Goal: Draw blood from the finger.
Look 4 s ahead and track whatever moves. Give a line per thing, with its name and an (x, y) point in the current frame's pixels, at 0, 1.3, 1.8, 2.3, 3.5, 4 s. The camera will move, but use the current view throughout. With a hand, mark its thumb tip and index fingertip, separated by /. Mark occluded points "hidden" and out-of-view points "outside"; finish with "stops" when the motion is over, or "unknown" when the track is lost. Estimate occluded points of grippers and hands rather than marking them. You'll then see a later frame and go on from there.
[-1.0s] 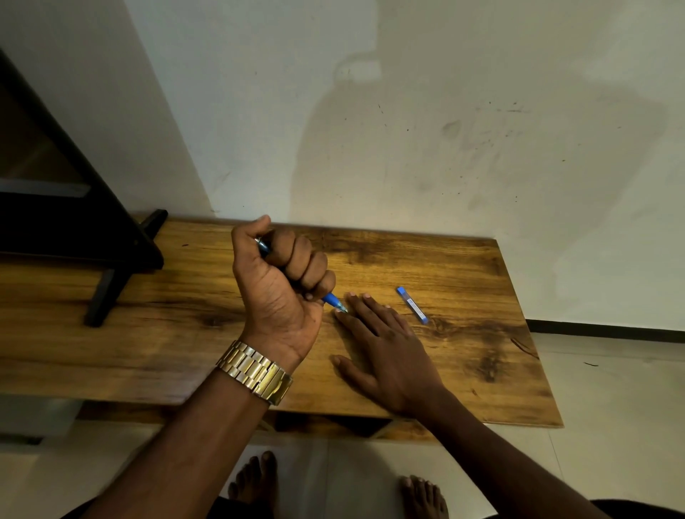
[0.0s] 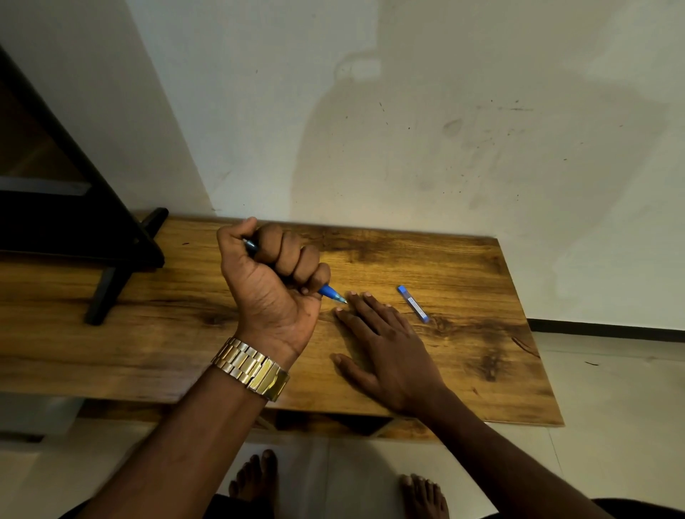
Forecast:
blue pen-shaped device: (294, 272) (290, 271) (271, 269) (279, 267) (346, 299) (348, 321)
left hand: (254, 217)/(260, 269) (245, 220)/(255, 269) (225, 228)/(237, 270) (236, 228)/(242, 266) (348, 286)/(357, 282) (360, 306)/(349, 298)
right hand: (336, 351)/(339, 304) (336, 353)/(340, 305) (356, 325)/(357, 297) (358, 348)/(361, 289) (396, 309)/(400, 310) (416, 298)/(424, 296)

